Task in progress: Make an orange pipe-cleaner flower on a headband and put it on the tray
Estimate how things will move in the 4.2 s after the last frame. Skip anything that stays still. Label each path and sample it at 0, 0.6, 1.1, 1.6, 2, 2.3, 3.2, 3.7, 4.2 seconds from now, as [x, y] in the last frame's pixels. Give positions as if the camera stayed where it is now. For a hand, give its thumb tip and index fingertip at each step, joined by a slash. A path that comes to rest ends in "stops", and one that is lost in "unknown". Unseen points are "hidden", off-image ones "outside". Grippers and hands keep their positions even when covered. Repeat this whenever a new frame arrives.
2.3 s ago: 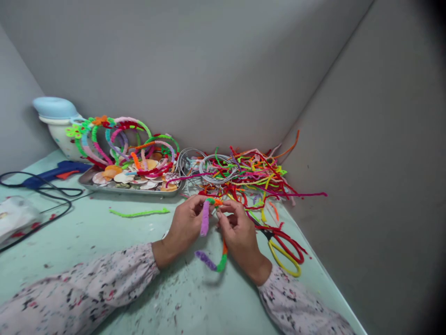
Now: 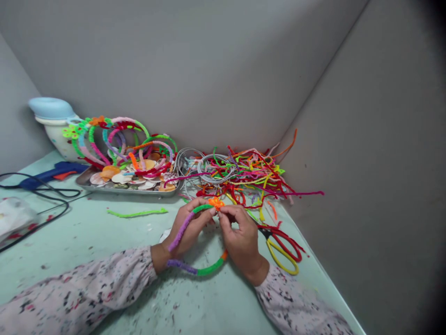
left hand: [216, 211]/[215, 209] [210, 198]/[219, 205] [220, 210]/[218, 212] [216, 213]/[216, 214] [216, 214]/[215, 214] [216, 214]/[215, 215] [217, 212]/[212, 216] [217, 213]/[213, 216] [215, 209]/[216, 210]
right hand: [224, 215]/[220, 211] [229, 215]/[230, 210] [228, 214]/[227, 210] [227, 215]/[224, 211] [227, 215]/[223, 213] [226, 215]/[223, 213] [222, 213]/[220, 211] [221, 213]/[220, 214] [228, 208]/[226, 209]

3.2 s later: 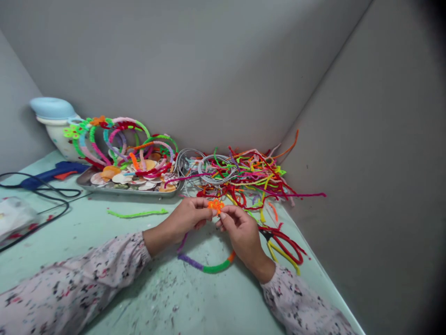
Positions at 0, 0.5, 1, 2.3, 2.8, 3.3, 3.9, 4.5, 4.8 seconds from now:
multicolored headband with orange pipe-cleaner flower: [216, 207] [217, 208] [223, 204] [212, 215] [214, 215] [219, 217] [222, 218] [219, 208] [221, 212]
right hand: [222, 214]/[221, 212] [221, 214]/[221, 215] [228, 209]/[226, 210] [219, 219]/[215, 221] [221, 219]/[219, 216] [224, 220]/[225, 218] [226, 220]/[232, 221] [230, 214]/[228, 210] [230, 206]/[226, 206]

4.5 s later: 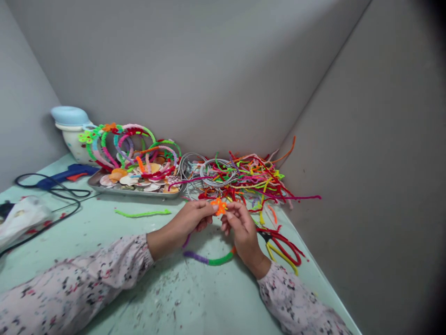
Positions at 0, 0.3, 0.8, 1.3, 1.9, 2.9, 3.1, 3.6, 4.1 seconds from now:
multicolored headband with orange pipe-cleaner flower: [220, 207] [221, 210] [222, 213] [220, 215] [225, 210] [224, 216] [219, 212] [216, 221] [210, 211]
left hand: [218, 208]/[213, 218] [221, 211]/[212, 220] [221, 214]/[217, 225] [219, 216]/[218, 223] [216, 201]/[220, 208] [221, 218]/[227, 216] [215, 211]/[217, 211] [216, 218]/[214, 221] [215, 203]/[209, 209]
right hand: [229, 213]/[227, 209] [229, 204]/[226, 205] [224, 208]/[223, 213] [223, 210]/[222, 214] [228, 208]/[228, 213] [227, 213]/[222, 214] [223, 216]/[221, 208] [222, 227]/[219, 219] [252, 199]/[250, 198]

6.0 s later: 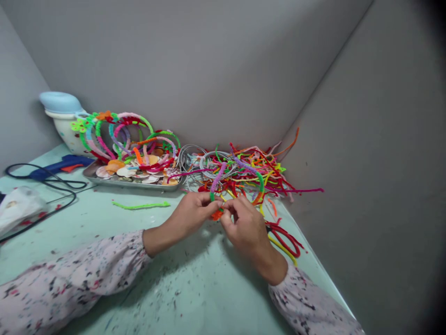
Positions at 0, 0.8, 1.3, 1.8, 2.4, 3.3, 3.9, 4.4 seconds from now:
multicolored headband with orange pipe-cleaner flower: [217, 213] [217, 211] [218, 212] [217, 211] [218, 207] [215, 200] [217, 204] [216, 210]
left hand: [221, 203]/[222, 212] [221, 200]/[222, 208] [221, 202]/[228, 203] [221, 200]/[223, 207] [220, 197]/[223, 198] [217, 190]/[219, 190] [219, 196]/[222, 198] [217, 200]/[222, 202]

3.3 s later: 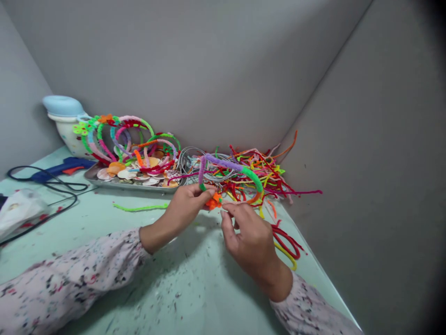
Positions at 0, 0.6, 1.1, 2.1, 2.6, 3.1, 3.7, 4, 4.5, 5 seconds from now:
multicolored headband with orange pipe-cleaner flower: [215, 201] [216, 206] [215, 211] [230, 190] [221, 192] [221, 193] [224, 197] stops
left hand: [217, 191]/[219, 192] [218, 197]/[221, 199] [216, 201]/[222, 204] [217, 195]/[217, 194] [214, 191]/[210, 196] [221, 199]/[214, 198] [224, 203]/[220, 202] [223, 201]/[219, 201] [223, 201]/[221, 197] [223, 199]/[222, 198]
right hand: [227, 214]/[222, 208] [221, 205]/[225, 205] [219, 208]/[222, 208] [241, 201]/[236, 193] [241, 201]/[234, 193] [233, 206]/[228, 203] [235, 200]/[231, 197] [235, 199]/[230, 200] [234, 198]/[230, 198] [235, 197]/[231, 196]

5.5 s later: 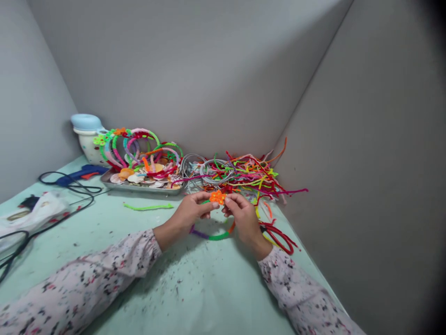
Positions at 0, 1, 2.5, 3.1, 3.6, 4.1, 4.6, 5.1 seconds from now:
multicolored headband with orange pipe-cleaner flower: [218, 198] [224, 203] [229, 205] [225, 204] [222, 203] stops
left hand: [221, 204]/[218, 200] [227, 208]/[223, 205] [226, 218]/[225, 216] [227, 212]/[223, 207] [225, 212]/[223, 209] [223, 210]/[221, 207] [221, 208]/[220, 201] [220, 210]/[220, 201]
right hand: [227, 198]/[224, 198] [232, 196]/[228, 198] [223, 208]/[222, 213] [232, 196]/[227, 195] [229, 201]/[229, 206] [223, 210]/[223, 203] stops

